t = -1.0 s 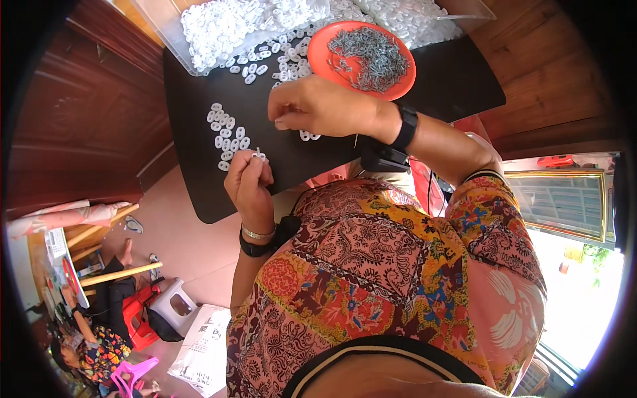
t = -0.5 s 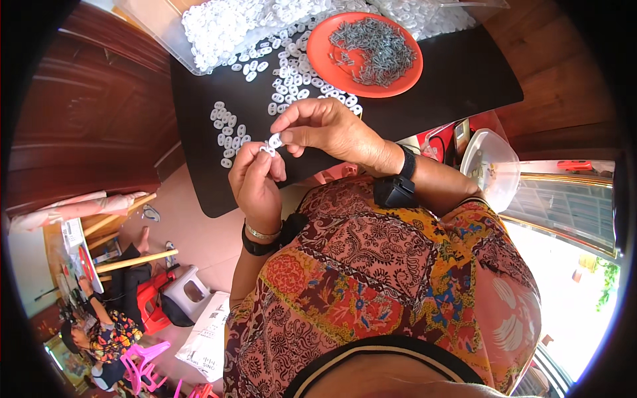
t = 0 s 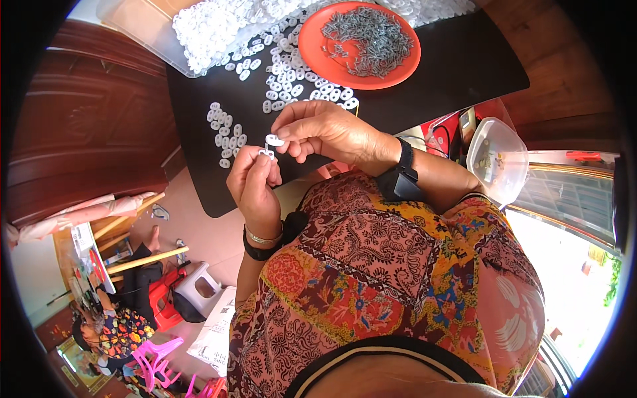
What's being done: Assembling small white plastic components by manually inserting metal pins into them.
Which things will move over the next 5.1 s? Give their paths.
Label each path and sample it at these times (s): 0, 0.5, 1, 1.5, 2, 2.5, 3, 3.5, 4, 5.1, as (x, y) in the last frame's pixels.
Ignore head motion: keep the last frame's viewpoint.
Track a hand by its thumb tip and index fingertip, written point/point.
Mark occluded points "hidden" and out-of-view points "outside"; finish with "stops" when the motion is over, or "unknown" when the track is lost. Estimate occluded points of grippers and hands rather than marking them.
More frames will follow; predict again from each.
white plastic oval piece with metal pin: (267, 153) (267, 153) (267, 151) (269, 156) (275, 156) (276, 154) (276, 151) (283, 153) hidden hidden
left hand: (261, 154)/(270, 161) (260, 155)/(272, 161) (261, 152)/(272, 159) (265, 158)/(271, 166) (270, 158)/(275, 168) (272, 157)/(279, 164) (271, 150)/(281, 159) (270, 147)/(285, 156) stops
right hand: (282, 130)/(276, 132) (280, 150)/(266, 146) (275, 135)/(269, 136) (279, 130)/(276, 131) (283, 142)/(280, 139) (284, 139)/(280, 139) (284, 155)/(277, 143) (291, 157)/(282, 140) (290, 160)/(278, 143) (289, 163)/(280, 148)

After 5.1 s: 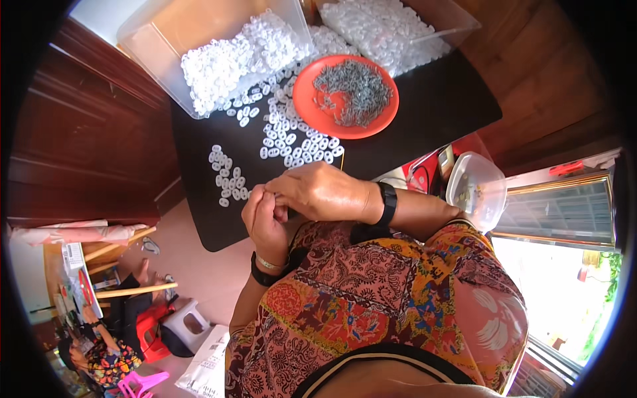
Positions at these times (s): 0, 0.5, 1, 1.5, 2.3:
left hand: (265, 192)/(279, 195) (260, 197)/(273, 201) (259, 196)/(273, 201) (265, 196)/(278, 206) (259, 196)/(271, 207)
right hand: (283, 204)/(275, 190) (274, 208)/(262, 197) (278, 206)/(267, 191) (282, 210)/(274, 200) (283, 211)/(268, 197)

